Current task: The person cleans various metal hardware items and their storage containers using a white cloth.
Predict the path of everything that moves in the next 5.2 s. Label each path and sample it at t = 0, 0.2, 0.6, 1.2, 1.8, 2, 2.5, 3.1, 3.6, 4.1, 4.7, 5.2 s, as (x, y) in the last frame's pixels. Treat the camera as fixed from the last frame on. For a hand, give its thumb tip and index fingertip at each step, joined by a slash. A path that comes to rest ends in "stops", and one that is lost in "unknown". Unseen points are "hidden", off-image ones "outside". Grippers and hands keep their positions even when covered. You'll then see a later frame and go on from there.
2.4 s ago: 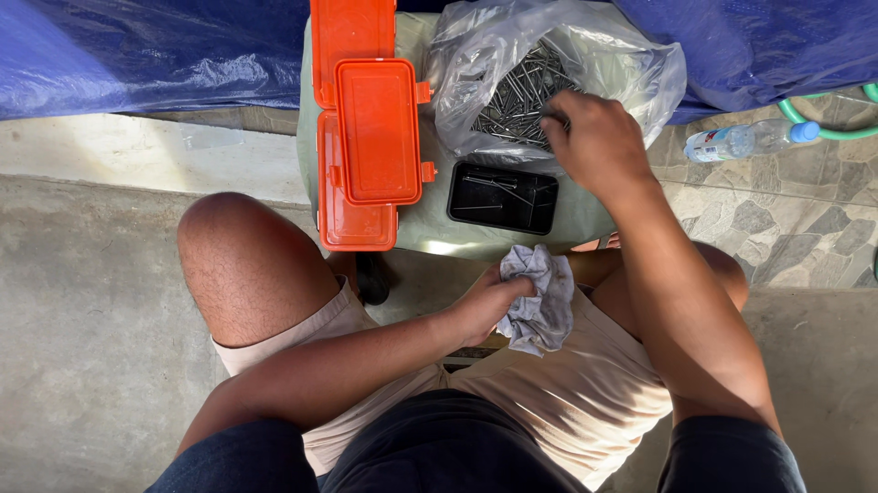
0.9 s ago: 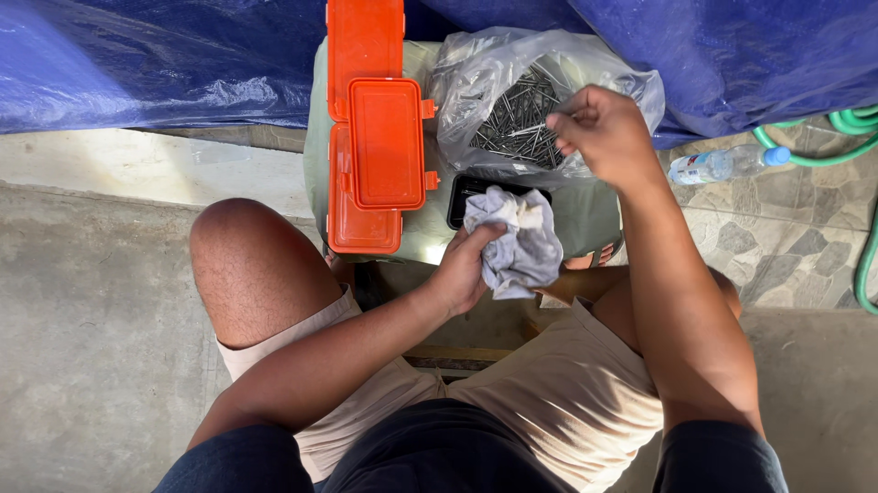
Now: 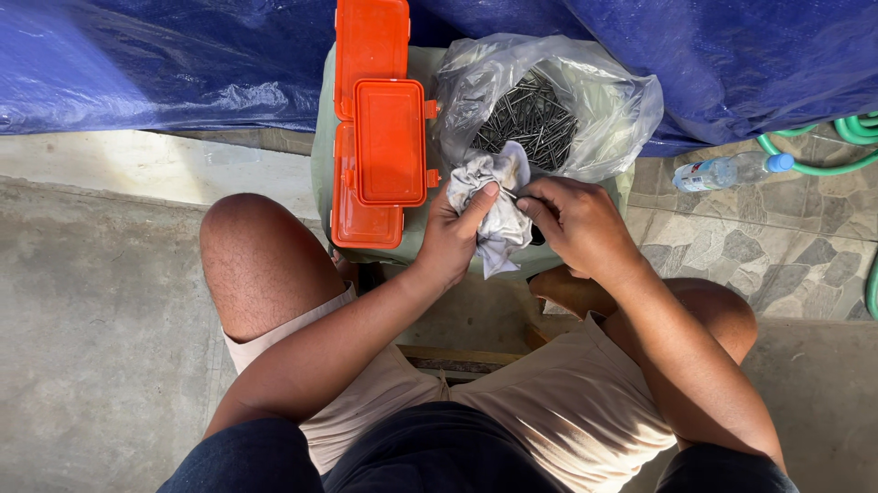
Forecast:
white cloth: (494, 205) (499, 220) (500, 217) (522, 249) (503, 217) (508, 216) (500, 212) (515, 253) (501, 225) (499, 223) (499, 224) (512, 271)
metal nail: (509, 193) (512, 201) (514, 199) (522, 202) (531, 204) (548, 187) (547, 200) (536, 201) (527, 202) (513, 200) (517, 201) (539, 204)
left hand: (497, 196)/(495, 186) (508, 208)/(506, 198) (508, 206)/(507, 204) (528, 247)/(528, 231) (507, 200)/(507, 188) (518, 210)/(518, 200) (506, 202)/(510, 195) (533, 238)/(536, 228) (507, 209)/(512, 198) (506, 200)/(513, 189) (510, 199)/(517, 199) (539, 268)/(532, 263)
right hand: (523, 207)/(521, 206) (520, 209)/(517, 208) (521, 208)/(517, 207) (570, 172)/(573, 168) (565, 220)/(566, 215) (559, 212)/(562, 207) (563, 225)/(562, 216) (525, 208)/(529, 204) (551, 210)/(552, 223) (525, 212)/(523, 224) (530, 211)/(527, 220) (550, 180)/(551, 189)

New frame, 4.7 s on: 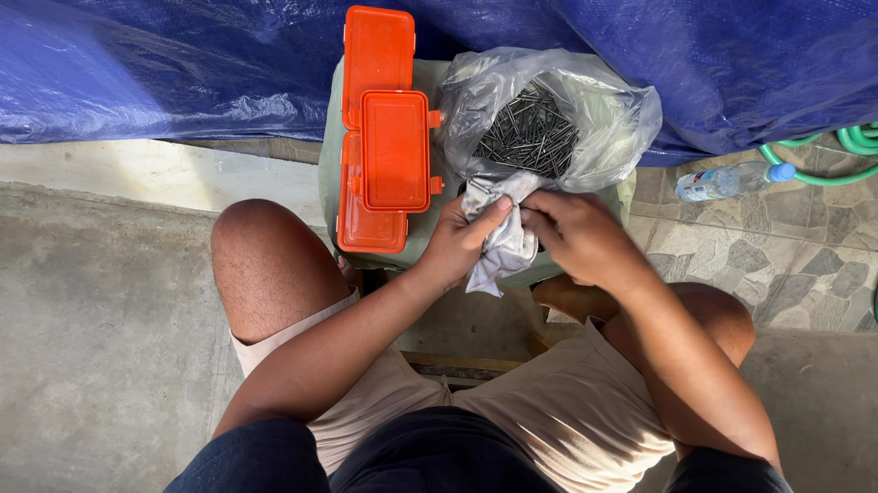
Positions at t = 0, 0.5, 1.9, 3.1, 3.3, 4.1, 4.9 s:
white cloth: (501, 230) (514, 276) (514, 264) (511, 231) (502, 210) (502, 240) (502, 212)
metal nail: (519, 207) (540, 210) hidden hidden hidden hidden hidden
metal nail: hidden hidden hidden hidden (549, 195) (530, 207) (548, 199)
left hand: (511, 205)/(519, 205) (541, 273)/(533, 268) (521, 250)/(522, 229) (525, 212)/(527, 201) (508, 196)/(512, 186) (509, 213)/(518, 212) (506, 202)/(506, 195)
right hand: (531, 217)/(528, 226) (551, 187)/(552, 195) (525, 145)/(524, 133) (544, 239)/(543, 210) (567, 229)/(559, 194) (550, 213)/(553, 194) (562, 209)/(561, 223)

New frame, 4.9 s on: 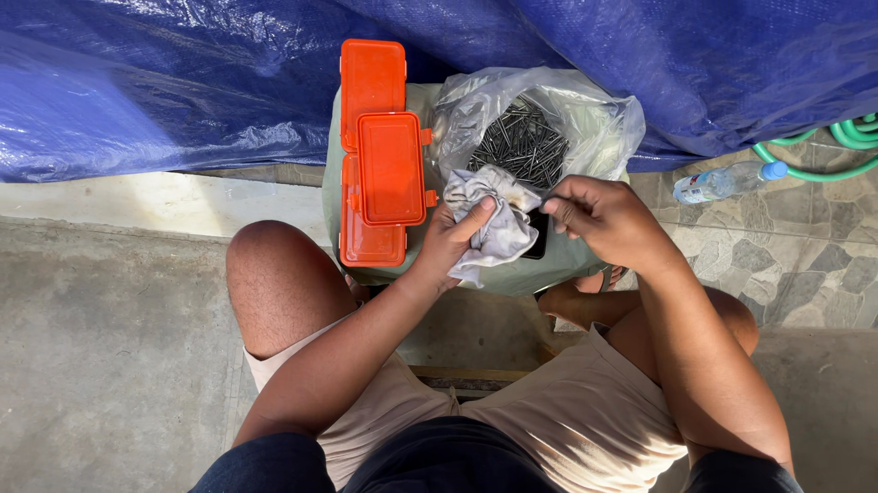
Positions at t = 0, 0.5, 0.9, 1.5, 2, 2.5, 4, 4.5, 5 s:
white cloth: (494, 219) (498, 234) (498, 234) (510, 228) (478, 206) (489, 217) (524, 302) (504, 273) (500, 251)
metal nail: (536, 204) (517, 211) (520, 212) (530, 204) (551, 174) (524, 225) hidden hidden hidden
left hand: (497, 209)/(497, 203) (513, 219)/(512, 211) (514, 223)/(513, 214) (525, 248)/(521, 221) (482, 194)/(488, 204) (517, 221)/(516, 216) (535, 307)/(544, 278) (511, 276)/(520, 253) (504, 249)/(503, 225)
right hand: (551, 213)/(550, 226) (522, 224)/(521, 227) (530, 218)/(528, 216) (546, 211)/(548, 204) (570, 210)/(567, 203) (542, 243)/(531, 231) (533, 159)/(534, 152) (502, 140)/(517, 134) (515, 142)/(523, 135)

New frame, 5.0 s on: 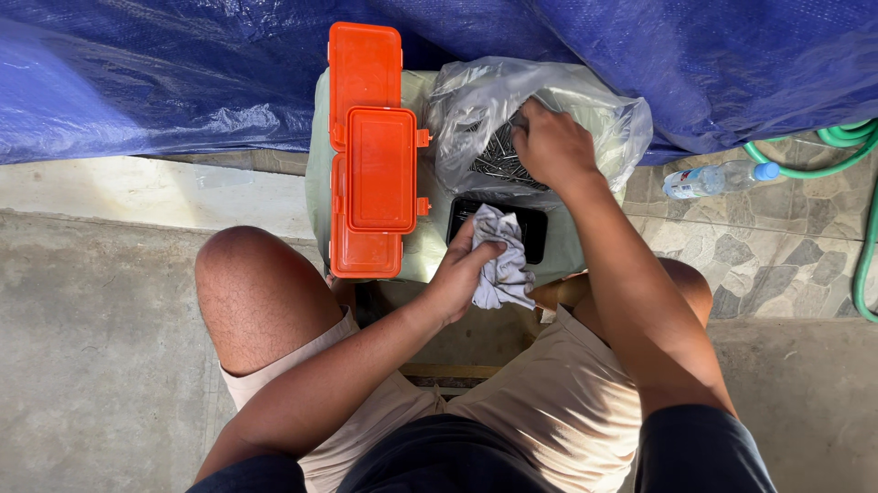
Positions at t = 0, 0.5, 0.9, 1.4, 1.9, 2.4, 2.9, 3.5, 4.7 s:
white cloth: (501, 259) (498, 239) (495, 233) (497, 240) (495, 235) (510, 244) (501, 230) (498, 238) (489, 237)
metal nail: hidden (504, 216) (512, 219) (513, 219) (519, 222) (525, 224) (531, 227) (511, 262) (523, 186)
left hand: (505, 257)/(503, 231) (499, 224)/(493, 207) (501, 219)/(497, 206) (510, 227)/(506, 212) (513, 234)/(509, 218) (520, 255)/(514, 208) (510, 225)/(500, 204) (519, 244)/(510, 219) (486, 220)/(481, 205)
right hand: (517, 142)/(524, 134) (523, 233)/(516, 225) (525, 232)/(524, 230) (519, 226)/(518, 235) (531, 214)/(531, 202) (545, 212)/(541, 198) (555, 243)/(539, 225) (523, 277)/(520, 230) (535, 203)/(526, 189)

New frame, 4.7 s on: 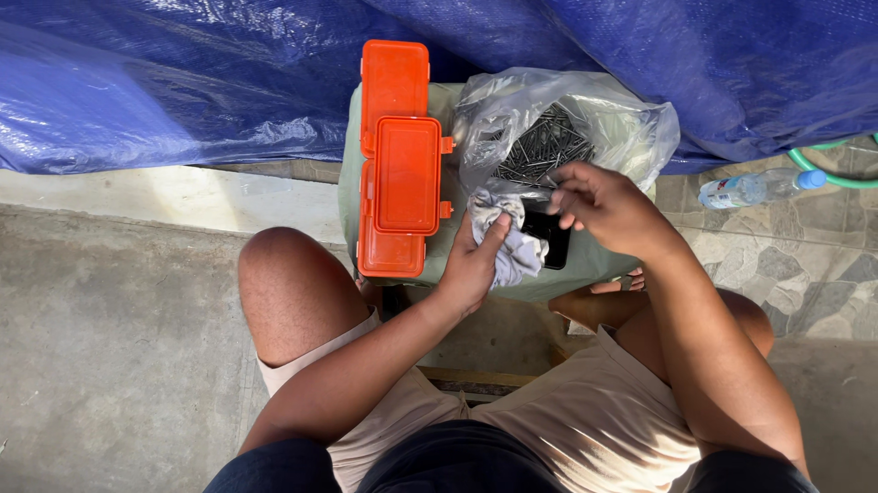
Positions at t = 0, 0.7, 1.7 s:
white cloth: (509, 240) (534, 285) (519, 273)
left hand: (506, 223)/(501, 209) (548, 278)/(545, 260) (532, 265)/(529, 248)
right hand: (555, 207)/(547, 193) (547, 176)/(544, 169) (523, 175)/(527, 156)

